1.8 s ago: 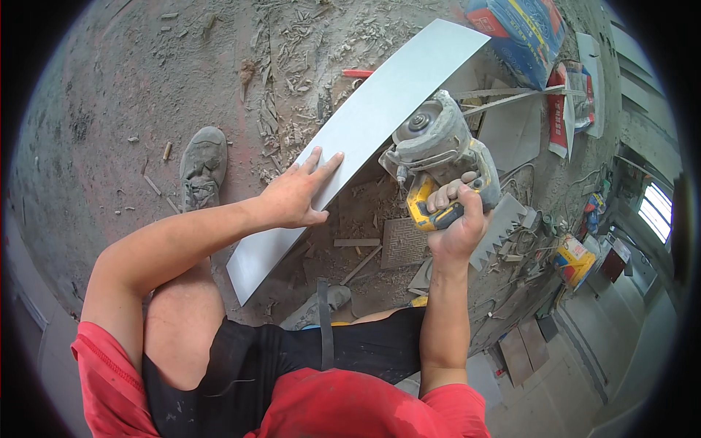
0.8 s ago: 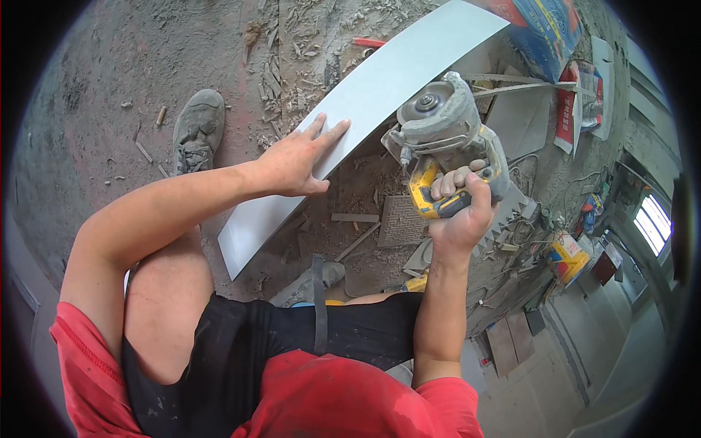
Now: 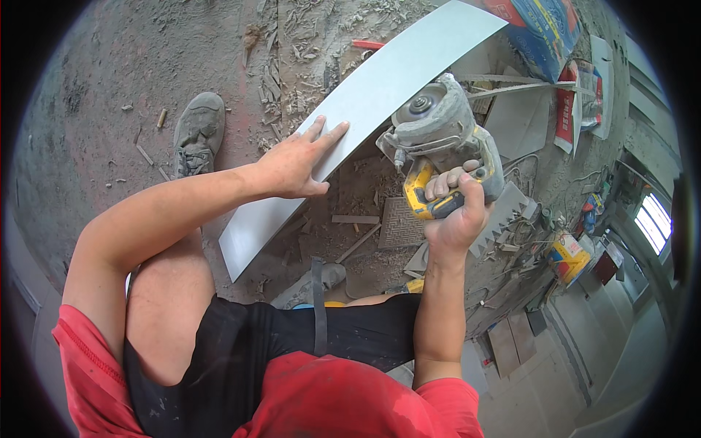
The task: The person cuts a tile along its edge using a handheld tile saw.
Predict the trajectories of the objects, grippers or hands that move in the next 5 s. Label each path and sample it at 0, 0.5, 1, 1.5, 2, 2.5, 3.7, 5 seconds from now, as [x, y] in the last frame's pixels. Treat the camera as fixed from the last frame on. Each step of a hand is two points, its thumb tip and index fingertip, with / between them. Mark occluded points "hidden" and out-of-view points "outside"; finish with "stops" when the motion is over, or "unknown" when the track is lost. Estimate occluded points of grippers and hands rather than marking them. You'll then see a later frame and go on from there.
yellow and gray handheld tile saw: [440, 146] [435, 145] [434, 147] [428, 150] [425, 154] [421, 159] [413, 166] [401, 175]
right hand: [466, 176]/[470, 160] [458, 179]/[463, 162] [455, 182]/[459, 164] [452, 185]/[456, 167] [447, 192]/[452, 174] [443, 197]/[449, 178] [433, 204]/[438, 184] [421, 214]/[426, 192]

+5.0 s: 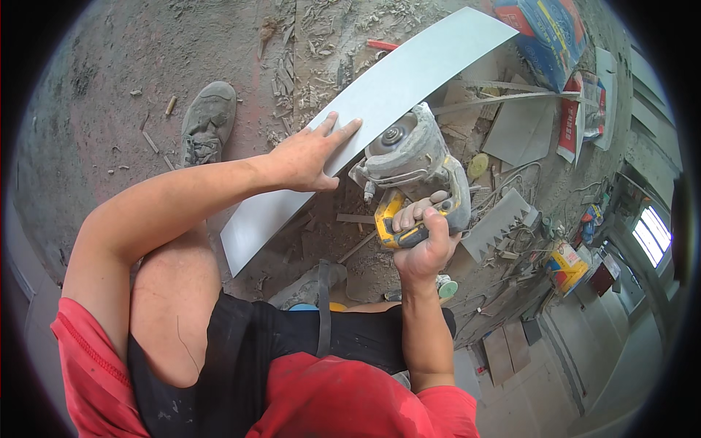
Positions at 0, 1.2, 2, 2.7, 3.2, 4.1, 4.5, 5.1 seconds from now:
long white tile strip: [364, 106] [363, 107] [369, 77] [400, 71] [399, 75] stops
yellow and gray handheld tile saw: [412, 173] [401, 181] [453, 183] [465, 171] [488, 131] [484, 119] stops
left hand: [329, 179]/[356, 118] [332, 180]/[358, 117] [306, 147]/[317, 109] [343, 158]/[356, 106] [345, 168]/[367, 108] [349, 169]/[370, 109] unknown
right hand: [431, 212]/[436, 191] [420, 220]/[423, 198] [469, 217]/[472, 205] [483, 203]/[485, 192] [508, 162]/[509, 152] [504, 147]/[507, 137] stops

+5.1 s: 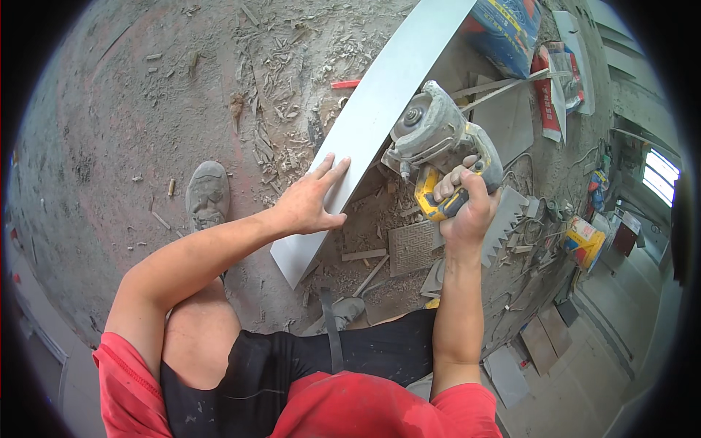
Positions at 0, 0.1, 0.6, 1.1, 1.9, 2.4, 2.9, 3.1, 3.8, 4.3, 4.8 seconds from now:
yellow and gray handheld tile saw: [440, 148] [440, 149] [438, 152] [436, 154] [433, 158] [431, 162] [427, 166] [427, 167] [424, 172] [420, 172] [418, 176]
right hand: [467, 172]/[468, 158] [468, 173]/[468, 159] [466, 175]/[466, 163] [465, 178]/[463, 164] [460, 184]/[461, 168] [457, 189]/[458, 173] [455, 192]/[455, 177] [454, 193]/[454, 178] [451, 198]/[453, 182] [446, 200]/[447, 183] [443, 204]/[446, 186]

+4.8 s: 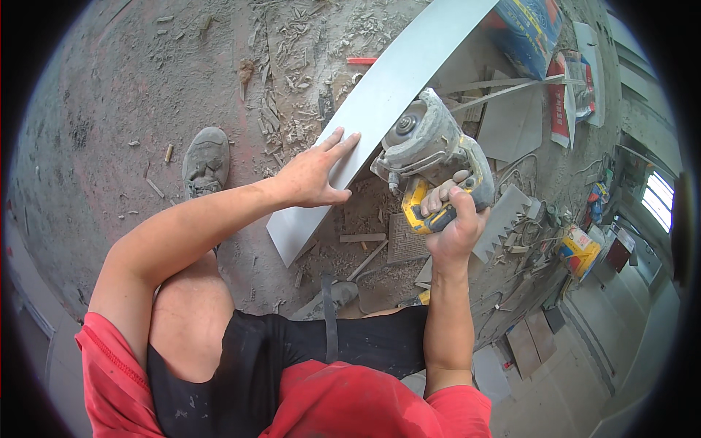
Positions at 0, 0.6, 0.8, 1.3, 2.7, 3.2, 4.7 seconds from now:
long white tile strip: [376, 101] hidden hidden hidden hidden [376, 99] [399, 59]
yellow and gray handheld tile saw: [432, 159] [426, 163] [426, 165] [423, 169] [415, 180] [409, 183] [463, 172]
right hand: [456, 189]/[459, 172] [450, 197]/[453, 177] [450, 199]/[453, 178] [448, 201]/[450, 182] [435, 212]/[438, 193] [431, 220]/[434, 198] [484, 202]/[485, 189]

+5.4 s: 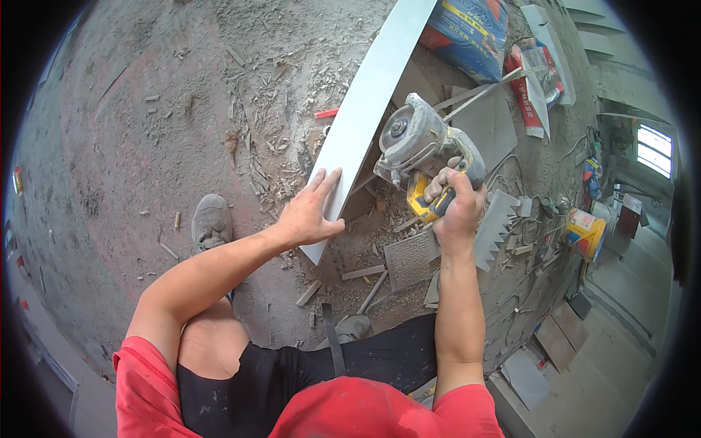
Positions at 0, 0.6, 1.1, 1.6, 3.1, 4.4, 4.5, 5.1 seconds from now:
yellow and gray handheld tile saw: [428, 155] [424, 151] [420, 151] [419, 153] [416, 160] [412, 169] stops
right hand: [453, 171]/[452, 161] [448, 165]/[447, 155] [447, 166]/[446, 154] [446, 170]/[447, 157] [444, 177]/[443, 163] [438, 190]/[438, 176] [438, 190]/[438, 176] [434, 196]/[434, 181]

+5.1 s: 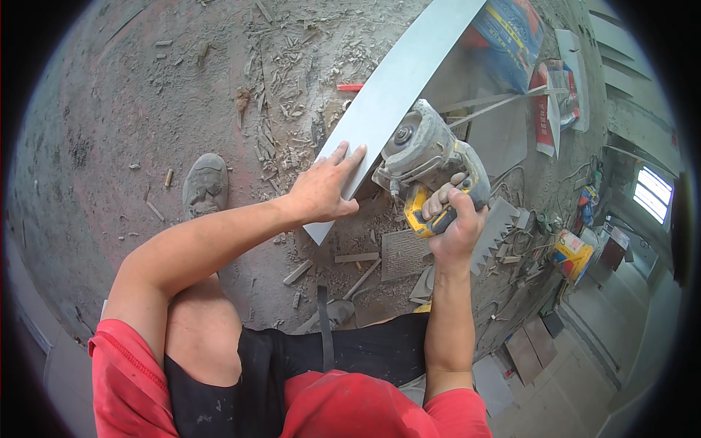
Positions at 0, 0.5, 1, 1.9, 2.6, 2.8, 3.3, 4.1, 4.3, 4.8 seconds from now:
long white tile strip: hidden hidden hidden hidden [392, 89] [392, 89] [388, 86] [401, 31] [392, 35] [367, 67]
yellow and gray handheld tile saw: [432, 164] [429, 169] [426, 174] [417, 183] [411, 190] [410, 192] [420, 176] [469, 207] [465, 210] [432, 195]
right hand: [455, 192]/[456, 176] [452, 195]/[453, 180] [448, 203]/[449, 186] [437, 214]/[440, 195] unknown

